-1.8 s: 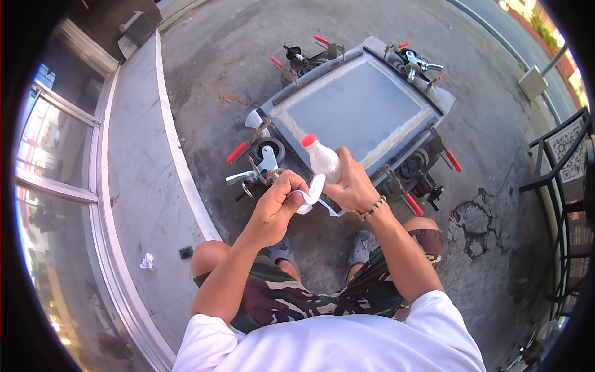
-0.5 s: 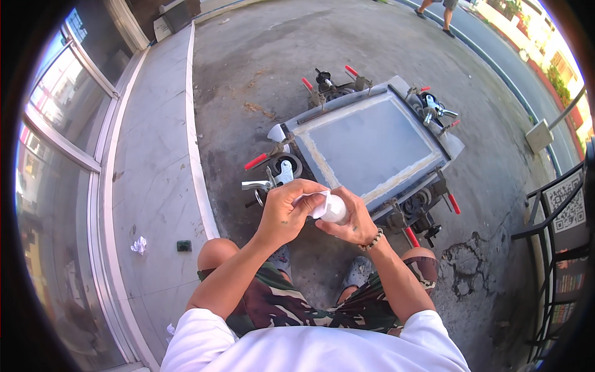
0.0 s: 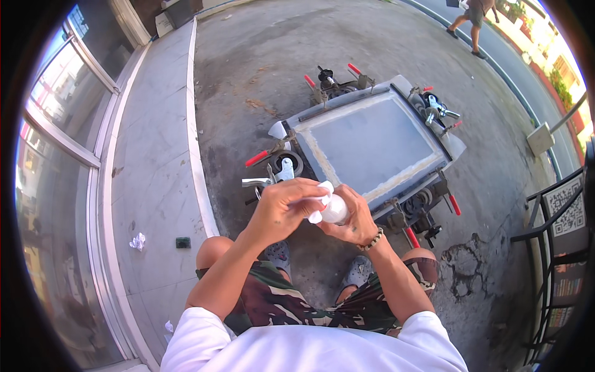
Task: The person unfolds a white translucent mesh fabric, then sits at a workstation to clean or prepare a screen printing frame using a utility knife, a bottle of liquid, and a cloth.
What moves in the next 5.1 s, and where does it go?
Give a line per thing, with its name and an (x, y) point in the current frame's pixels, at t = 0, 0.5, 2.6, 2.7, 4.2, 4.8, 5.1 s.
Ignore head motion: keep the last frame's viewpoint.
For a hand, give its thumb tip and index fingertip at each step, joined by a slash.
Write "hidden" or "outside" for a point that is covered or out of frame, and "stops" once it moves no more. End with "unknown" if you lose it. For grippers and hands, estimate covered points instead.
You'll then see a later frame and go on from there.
small plastic bottle with red cap: (333, 208) (321, 214) (332, 203) (332, 205) (324, 211) (325, 211) (320, 215)
white cloth: (322, 198) (300, 201) (318, 207) (315, 210) (307, 199) (305, 195) (303, 201)
left hand: (318, 198)/(317, 193) (309, 182)/(307, 184) (324, 198)/(329, 188) (321, 199)/(327, 190) (309, 188)/(309, 186) (314, 203)/(313, 192) (310, 201)/(309, 199)
right hand: (321, 226)/(328, 200) (316, 227)/(323, 200) (320, 218)/(322, 196) (320, 221)/(323, 199) (311, 227)/(314, 211) (312, 229)/(317, 209) (310, 234)/(315, 209)

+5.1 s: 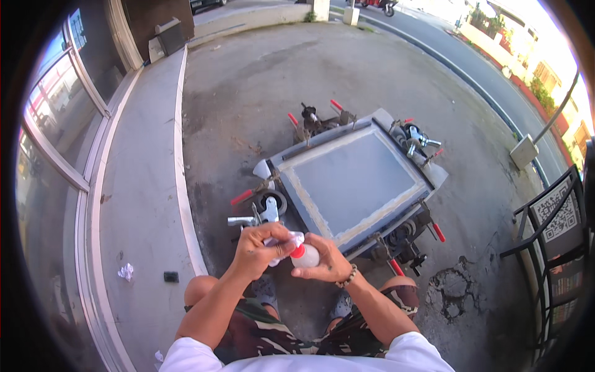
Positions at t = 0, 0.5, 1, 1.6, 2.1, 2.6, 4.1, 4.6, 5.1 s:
small plastic bottle with red cap: (304, 256) (305, 253) (310, 261) (309, 259) (307, 247) (313, 245) (295, 253) (271, 256) (263, 243)
white cloth: (287, 245) (286, 240) (290, 242) (287, 240) (281, 234) (263, 230) hidden hidden hidden
left hand: (294, 245)/(293, 242) (287, 232)/(291, 231) (296, 245)/(295, 241) (295, 242)/(293, 237) (291, 233)/(285, 228) (272, 223)/(271, 214) (299, 284)/(291, 246) (279, 272)/(272, 243) (278, 260)/(260, 232)
right hand: (295, 274)/(299, 250) (299, 264)/(297, 247) (302, 267)/(297, 256) (301, 264)/(294, 253) (297, 259)/(305, 252) (305, 257)/(312, 242) (293, 249)/(290, 236) (381, 208)/(388, 209) (382, 209)/(398, 201)

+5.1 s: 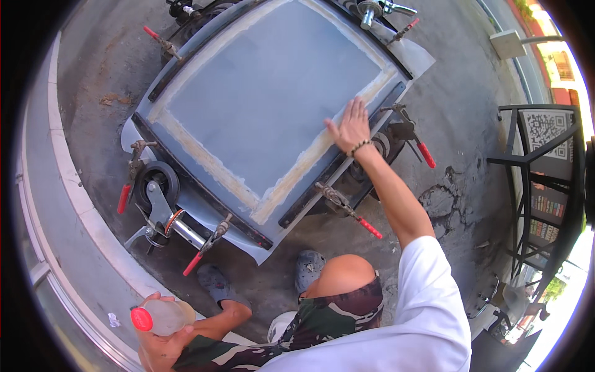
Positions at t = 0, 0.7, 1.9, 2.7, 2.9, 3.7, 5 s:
small plastic bottle with red cap: (162, 317) (149, 323) outside outside outside outside (149, 346)
left hand: (191, 331)/(151, 292) (180, 332)/(140, 297) (198, 363)/(160, 352) (199, 355)/(160, 346) (207, 359)/(165, 347) (202, 359)/(177, 358) (158, 326)/(151, 333)
right hand: (329, 120)/(354, 101) (288, 156)/(295, 146) (157, 301)/(183, 294) (189, 371)/(169, 357) (187, 361)/(175, 345) outside/(187, 369) (208, 320)/(209, 316)

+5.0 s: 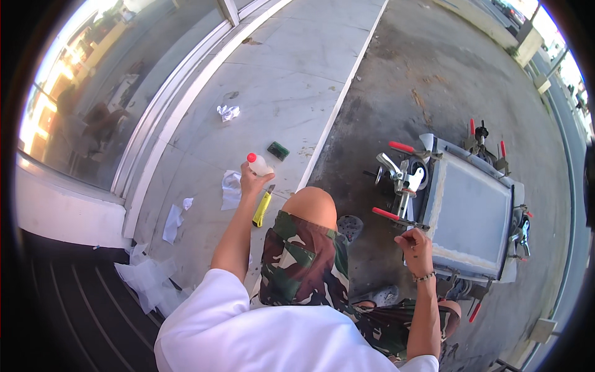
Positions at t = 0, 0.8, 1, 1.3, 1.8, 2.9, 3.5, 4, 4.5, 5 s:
small dark green squeegee: (278, 151) (339, 146) (361, 145) (439, 230) (421, 230) (430, 240) (425, 235) (429, 235) (429, 235) (328, 121)
left hand: (269, 176)/(251, 165) (285, 150)/(287, 145) (345, 139)/(350, 134) (423, 216)/(429, 205) (428, 234)/(416, 206) (415, 222)/(412, 218) (412, 215)/(408, 210) (413, 217)/(411, 210) (413, 216)/(411, 210) (315, 125)/(314, 115)
right hand: (398, 239)/(404, 239) (395, 245)/(396, 246) (410, 233)/(409, 229) (440, 237)/(437, 225) (413, 241)/(419, 231) (442, 228)/(429, 237) (431, 234)/(427, 229) (440, 237)/(434, 228) (434, 241)/(432, 227) (443, 234)/(437, 235)

